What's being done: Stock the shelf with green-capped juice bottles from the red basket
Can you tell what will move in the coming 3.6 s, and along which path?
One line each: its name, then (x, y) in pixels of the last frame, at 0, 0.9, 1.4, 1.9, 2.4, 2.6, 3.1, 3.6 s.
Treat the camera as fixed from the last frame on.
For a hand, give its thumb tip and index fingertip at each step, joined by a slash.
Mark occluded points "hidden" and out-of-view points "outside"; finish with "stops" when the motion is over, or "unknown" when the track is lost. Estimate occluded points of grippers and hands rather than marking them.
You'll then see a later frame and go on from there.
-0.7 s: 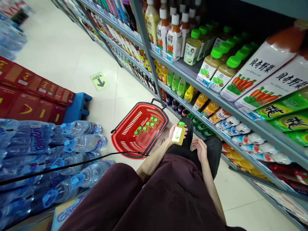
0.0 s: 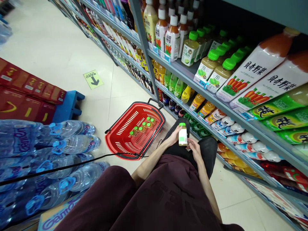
green-capped juice bottle: (183, 135) (186, 137) (181, 106) (181, 49) (182, 50) (183, 52) stops
left hand: (183, 126)/(185, 128) (189, 135)/(183, 130) (185, 109)/(178, 100) (189, 56)/(178, 36) (188, 55)/(184, 33) stops

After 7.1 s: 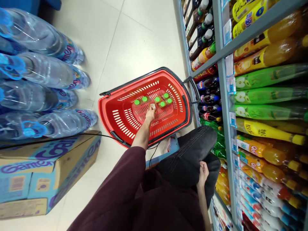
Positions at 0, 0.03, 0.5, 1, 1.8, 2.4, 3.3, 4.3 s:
green-capped juice bottle: hidden hidden hidden hidden (183, 145) (224, 192) (221, 179) (222, 180)
left hand: (153, 115)/(156, 109) (154, 116)/(156, 110) (154, 128)/(151, 122) unknown
right hand: (200, 164)/(199, 165) (200, 164)/(199, 165) (199, 164)/(199, 163) (204, 173)/(201, 167) (214, 180)/(209, 172) (211, 189)/(215, 178) (224, 181)/(214, 173) (218, 184)/(220, 176)

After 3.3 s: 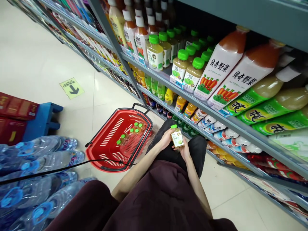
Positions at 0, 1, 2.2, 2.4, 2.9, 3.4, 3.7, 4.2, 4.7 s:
left hand: (175, 129)/(176, 131) (174, 129)/(175, 129) (174, 128)/(174, 129) (175, 129)/(175, 129) (175, 129)/(175, 129) (175, 130)/(173, 130) (173, 129)/(171, 129) (173, 129)/(171, 129) (171, 128)/(168, 129)
right hand: (183, 137)/(177, 139) (177, 142)/(181, 137) (174, 144)/(180, 139) (174, 144)/(181, 140) (180, 139)/(180, 138) (183, 137)/(174, 142) (181, 138)/(173, 142) (181, 138)/(174, 139) (171, 145)/(178, 137)

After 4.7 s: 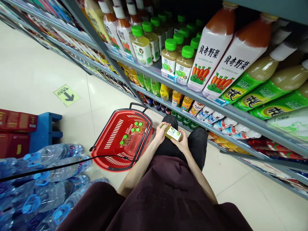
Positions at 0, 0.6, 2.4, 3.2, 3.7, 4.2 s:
green-capped juice bottle: (173, 133) (173, 135) (168, 130) (139, 50) (151, 50) (152, 53)
left hand: (169, 124)/(167, 125) (173, 125)/(170, 125) (165, 127)/(165, 124) (138, 45)/(146, 45) (154, 42)/(159, 44) (147, 52)/(159, 44)
right hand: (172, 140)/(178, 131) (181, 132)/(171, 136) (172, 139)/(176, 132) (172, 137)/(172, 136) (171, 138)/(171, 137) (169, 138)/(170, 138)

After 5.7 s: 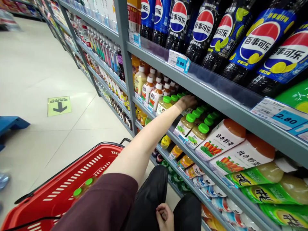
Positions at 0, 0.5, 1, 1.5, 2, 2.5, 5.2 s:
green-capped juice bottle: (111, 181) (111, 181) (111, 181) (111, 181) (111, 181) (111, 181) (116, 204)

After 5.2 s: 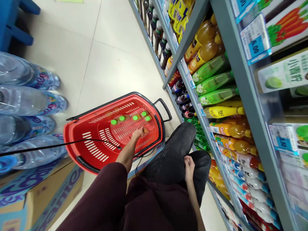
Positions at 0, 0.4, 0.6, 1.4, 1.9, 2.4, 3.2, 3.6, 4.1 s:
green-capped juice bottle: (144, 132) (143, 132) (150, 133) (217, 200) (208, 172) (203, 168) (201, 165) stops
left hand: (147, 132)/(144, 129) (147, 132)/(140, 127) (154, 134)/(148, 126) (203, 186)/(213, 183) (205, 171)/(206, 154) (200, 163)/(200, 149) (197, 162)/(198, 148) (199, 163)/(199, 147) (200, 165)/(199, 147)

